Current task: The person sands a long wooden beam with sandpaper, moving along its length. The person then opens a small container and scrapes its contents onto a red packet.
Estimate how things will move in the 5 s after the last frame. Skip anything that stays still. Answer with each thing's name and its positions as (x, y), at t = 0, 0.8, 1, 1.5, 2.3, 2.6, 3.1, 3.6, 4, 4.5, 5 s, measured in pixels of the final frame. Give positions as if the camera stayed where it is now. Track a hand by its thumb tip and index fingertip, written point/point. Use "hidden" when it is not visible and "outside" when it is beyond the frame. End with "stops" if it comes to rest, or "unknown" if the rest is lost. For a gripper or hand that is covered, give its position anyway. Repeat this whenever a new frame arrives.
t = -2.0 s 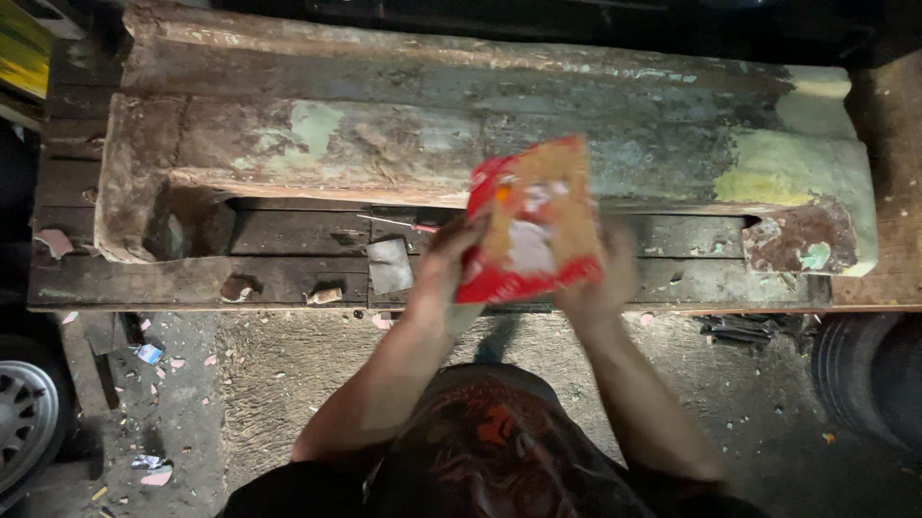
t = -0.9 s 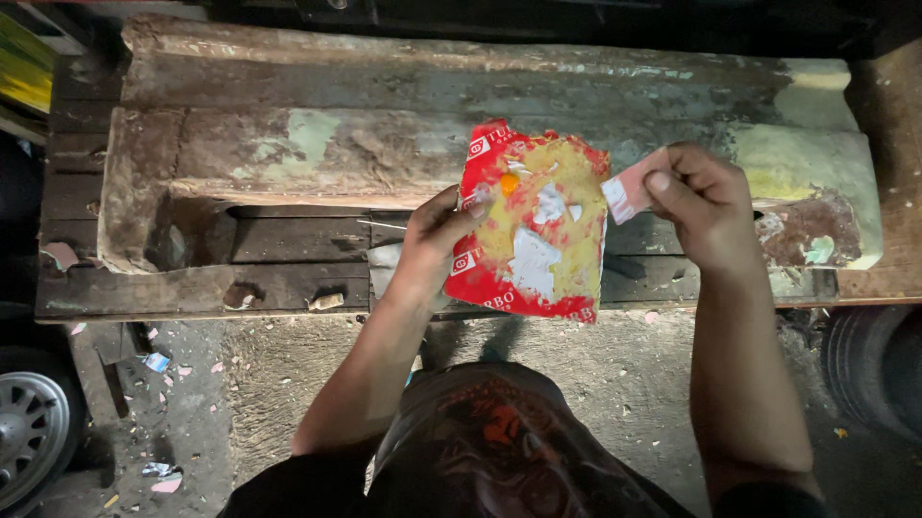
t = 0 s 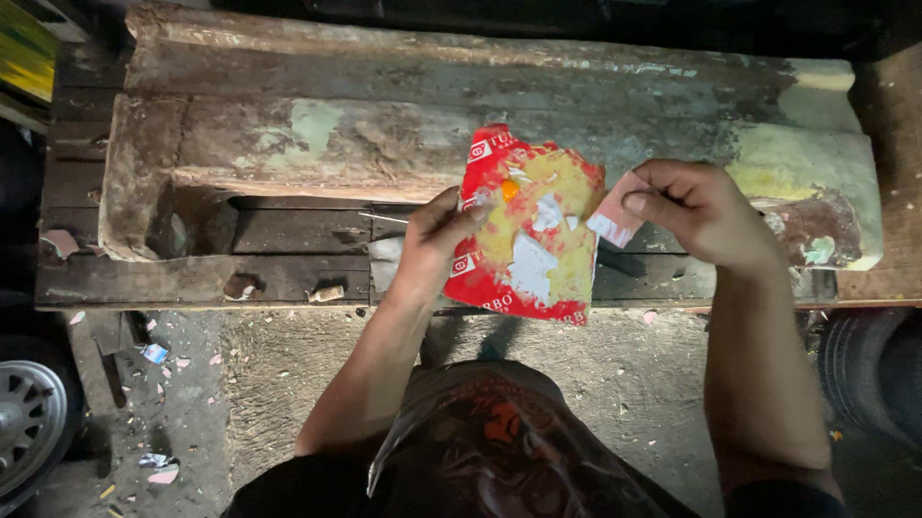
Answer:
red packet smeared with putty: (526, 227) (522, 219) (523, 221) (519, 224) (515, 210) (522, 212) (504, 195) (517, 210) (512, 206) (510, 206) (504, 213)
small pink scraper card: (619, 210) (607, 233) (603, 235) (601, 238) (615, 210) (605, 190) (592, 229) (589, 182) (557, 185) (572, 174) (561, 194)
left hand: (481, 212)/(489, 196) (473, 206)/(482, 189) (474, 210)/(484, 194) (471, 212)/(481, 194) (466, 205)/(474, 186) (473, 204)/(484, 187) (458, 190)/(464, 175) (481, 209)/(484, 199) (482, 210)/(486, 196) (477, 212)/(478, 194) (470, 213)/(474, 200)
right hand: (634, 202)/(621, 199) (616, 226)/(610, 229) (611, 226)/(598, 233) (611, 229)/(597, 234) (635, 198)/(619, 202) (622, 177)/(608, 184) (608, 214)/(592, 224) (599, 182)/(592, 173) (567, 200)/(572, 188) (583, 187)/(578, 168) (566, 206)/(561, 189)

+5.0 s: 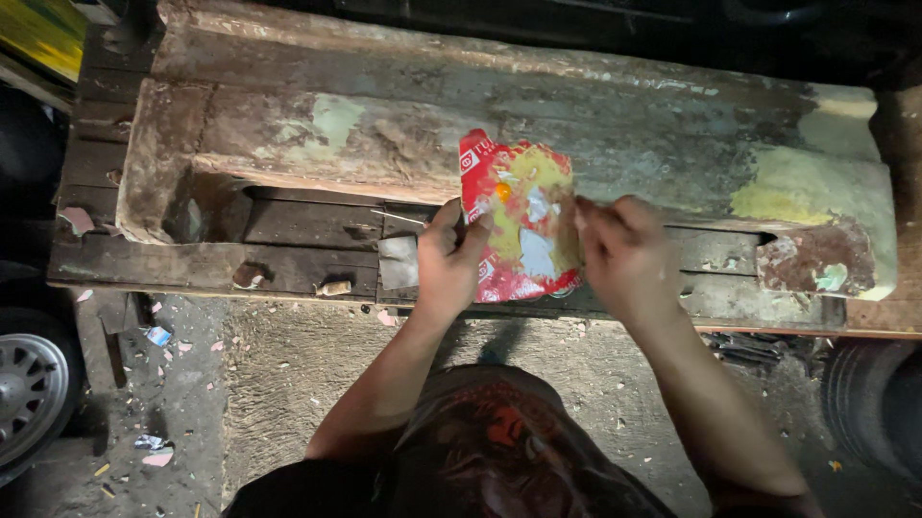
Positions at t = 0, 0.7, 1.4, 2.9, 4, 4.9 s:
red packet smeared with putty: (520, 220) (503, 223) (453, 303) (436, 287) stops
small pink scraper card: (579, 206) (571, 242) (519, 309) hidden hidden hidden
round metal tin lid: (561, 285) (561, 285) (561, 285) (554, 292) (528, 296) (527, 299)
left hand: (487, 218)/(491, 205) (454, 222)/(459, 209) (432, 306)/(435, 297) (504, 326)/(499, 285) (510, 324)/(506, 284) (500, 322)/(501, 284)
right hand: (583, 217)/(580, 200) (577, 250)/(578, 231) (528, 313)/(519, 317) (542, 315)/(564, 279) (520, 318)/(539, 295) (520, 321)/(528, 292)

